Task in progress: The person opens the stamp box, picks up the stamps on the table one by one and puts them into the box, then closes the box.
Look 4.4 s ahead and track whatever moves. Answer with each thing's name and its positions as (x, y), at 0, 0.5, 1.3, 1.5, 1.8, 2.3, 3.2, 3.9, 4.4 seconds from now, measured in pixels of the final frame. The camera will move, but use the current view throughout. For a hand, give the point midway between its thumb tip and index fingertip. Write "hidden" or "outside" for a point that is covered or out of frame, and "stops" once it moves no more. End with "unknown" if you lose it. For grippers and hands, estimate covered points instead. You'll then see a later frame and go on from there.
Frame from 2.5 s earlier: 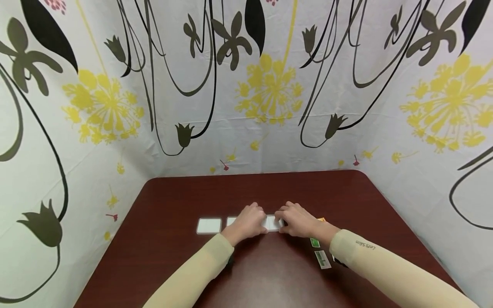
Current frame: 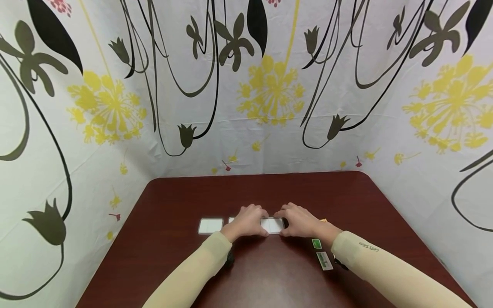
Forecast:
clear plastic box lid: (273, 224) (273, 223) (271, 210) (270, 208) (269, 203) stops
left hand: (273, 227) (273, 224) (271, 213) (270, 210) (269, 204) (268, 198) stops
right hand: (281, 226) (282, 223) (282, 213) (280, 210) (280, 205) (278, 199) stops

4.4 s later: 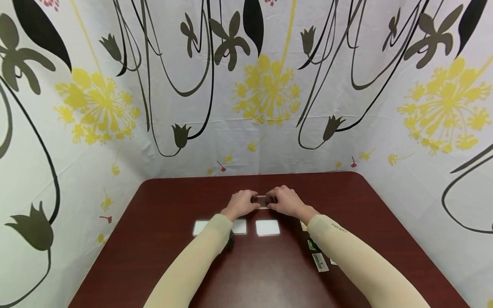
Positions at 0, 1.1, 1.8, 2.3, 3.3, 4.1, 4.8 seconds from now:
left hand: (263, 199) (254, 200) (240, 209) (234, 221) (236, 229) stops
right hand: (272, 200) (267, 200) (253, 211) (246, 224) (245, 229) stops

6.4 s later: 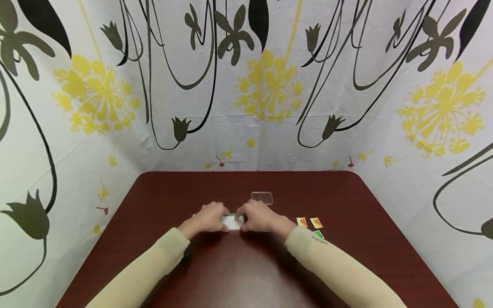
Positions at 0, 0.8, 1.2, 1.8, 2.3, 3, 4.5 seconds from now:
clear plastic box lid: (233, 221) (232, 211) (232, 201) (233, 190) (234, 194) (235, 199) (235, 200)
left hand: (234, 224) (232, 213) (232, 202) (233, 191) (234, 194) (235, 199) (234, 200)
right hand: (243, 224) (243, 214) (244, 204) (243, 193) (244, 196) (245, 201) (246, 202)

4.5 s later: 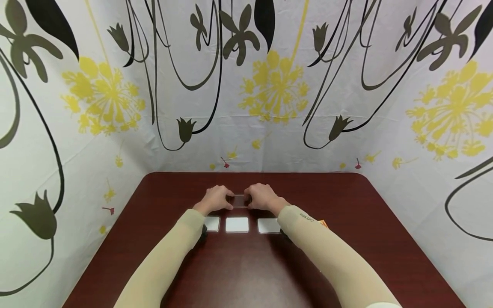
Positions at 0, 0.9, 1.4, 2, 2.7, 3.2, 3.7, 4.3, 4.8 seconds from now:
left hand: (239, 202) (226, 200) (217, 204) (211, 215) (210, 224) stops
right hand: (251, 204) (235, 201) (224, 210) (219, 221) (219, 228) stops

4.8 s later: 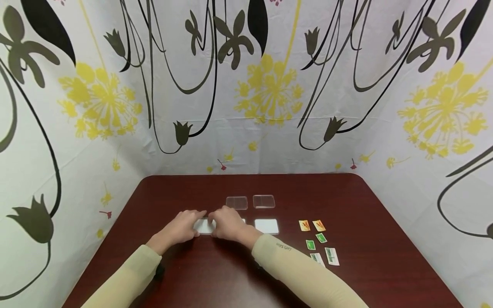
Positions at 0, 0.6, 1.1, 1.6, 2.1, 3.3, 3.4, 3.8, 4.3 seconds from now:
clear plastic box lid: (204, 226) (204, 226) (204, 226) (204, 224) (205, 214) (208, 197) (209, 197) (209, 203) (210, 205)
left hand: (207, 223) (207, 223) (207, 223) (207, 222) (207, 213) (208, 197) (208, 199) (210, 204) (210, 206)
right hand: (215, 229) (215, 227) (215, 228) (215, 226) (216, 217) (218, 199) (219, 200) (221, 206) (221, 207)

